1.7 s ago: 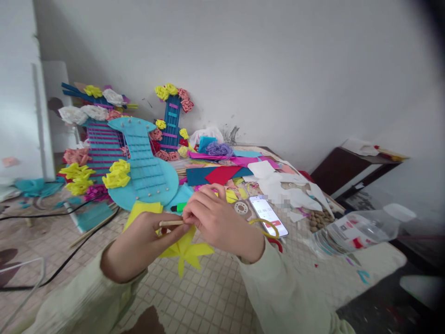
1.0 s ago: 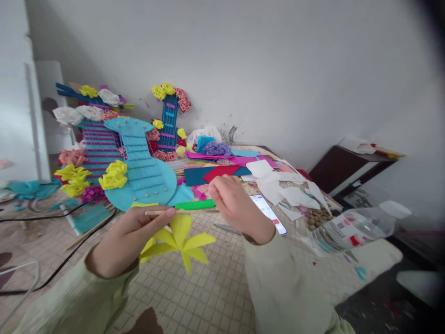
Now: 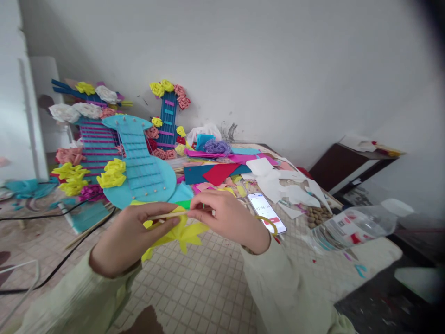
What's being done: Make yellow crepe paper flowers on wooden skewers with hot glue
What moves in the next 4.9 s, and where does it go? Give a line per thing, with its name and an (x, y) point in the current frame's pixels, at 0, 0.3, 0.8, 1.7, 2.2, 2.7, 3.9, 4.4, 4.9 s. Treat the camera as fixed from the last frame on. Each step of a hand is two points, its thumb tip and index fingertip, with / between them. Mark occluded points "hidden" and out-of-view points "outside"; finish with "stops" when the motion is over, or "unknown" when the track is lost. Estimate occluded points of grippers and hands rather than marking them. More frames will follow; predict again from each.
yellow crepe paper flower: (179, 233) (179, 232) (177, 233) (178, 230) (177, 229) (178, 226) (173, 211) (176, 208) (175, 207)
wooden skewer: (175, 213) (175, 212) (173, 211) (179, 209) (178, 208) (180, 209) (180, 211) (184, 204) (182, 203)
left hand: (182, 219)/(183, 213) (180, 217)/(183, 212) (178, 217)/(181, 210) (181, 216)/(184, 203) (179, 214)/(184, 204) (179, 214)/(181, 205) (175, 217)/(176, 196) (181, 224)/(180, 188) (179, 218)/(174, 187)
right hand: (189, 212)/(194, 216) (189, 209)/(184, 206) (195, 208)/(176, 215) (182, 211)/(184, 205) (181, 210)/(182, 205) (182, 212)/(183, 199) (184, 212)/(181, 197) (188, 207)/(190, 191) (188, 205)/(195, 202)

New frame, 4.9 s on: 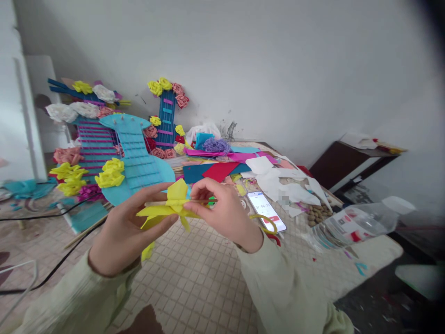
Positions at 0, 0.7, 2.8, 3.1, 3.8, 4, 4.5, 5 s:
yellow crepe paper flower: (172, 207) (165, 202) (186, 225) (184, 229) (183, 225) stops
wooden skewer: (179, 202) (174, 204) (196, 221) (191, 227) (194, 224) stops
left hand: (177, 217)/(171, 186) (171, 207)/(165, 184) unknown
right hand: (185, 204)/(192, 201) (180, 208)/(178, 204) (196, 221)/(194, 221) (193, 226)/(190, 227) stops

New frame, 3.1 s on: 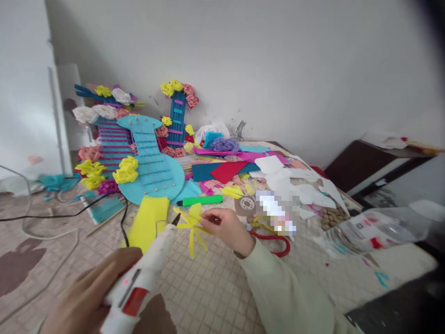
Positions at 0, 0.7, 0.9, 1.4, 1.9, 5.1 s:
yellow crepe paper flower: (193, 225) (191, 221) (191, 222) (192, 221) (192, 220) (187, 234)
white hot glue gun: hidden (176, 277) (176, 277) (176, 276) (173, 273) outside

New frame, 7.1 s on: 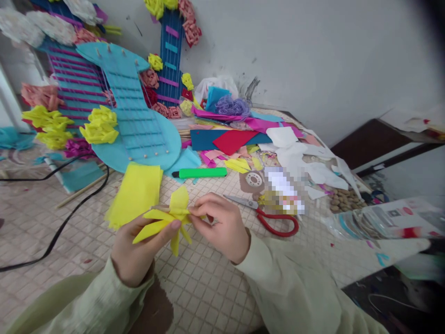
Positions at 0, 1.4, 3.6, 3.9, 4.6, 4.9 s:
yellow crepe paper flower: (172, 219) (171, 223) hidden hidden (178, 223) (183, 224)
wooden skewer: (188, 212) (185, 216) (184, 208) (176, 208) (203, 201) (200, 197)
right hand: (192, 214)/(191, 220) (192, 216)/(195, 230) (194, 211)/(189, 210) (193, 212)/(189, 211) (191, 216)/(192, 215) (192, 219)/(199, 216)

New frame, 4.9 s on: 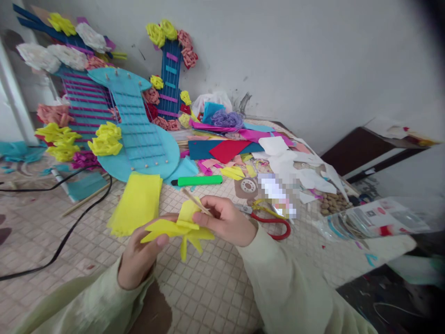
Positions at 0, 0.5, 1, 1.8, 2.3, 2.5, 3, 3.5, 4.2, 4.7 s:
yellow crepe paper flower: (182, 227) (186, 232) (184, 238) (179, 232) (180, 237) stops
wooden skewer: (197, 202) (197, 210) (193, 221) (185, 210) (180, 227) (179, 227) (180, 225) stops
left hand: (168, 234)/(175, 221) (154, 216)/(162, 229) (186, 238)/(188, 238) (180, 226)/(181, 228) (182, 234)/(188, 228) (183, 234)/(188, 228) (181, 236)/(188, 231) (182, 231)/(190, 229) (181, 231)/(188, 229) (183, 235)/(189, 230)
right hand: (190, 222)/(196, 220) (194, 226)/(203, 224) (185, 236)/(185, 223) (193, 216)/(188, 217) (189, 223)/(186, 221) (187, 226)/(181, 221) (189, 224)/(181, 222) (191, 226)/(179, 224) (185, 230)/(179, 226) (186, 225)/(182, 222)

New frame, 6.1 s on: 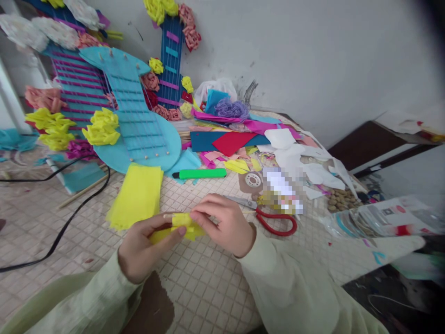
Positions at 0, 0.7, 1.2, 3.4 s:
yellow crepe paper flower: (181, 227) (180, 230) (177, 228) (186, 212)
wooden skewer: (186, 216) (187, 219) (185, 219) (198, 207)
right hand: (193, 215)/(190, 218) (190, 221)/(190, 220) (191, 218)/(186, 220) (202, 203)/(196, 209)

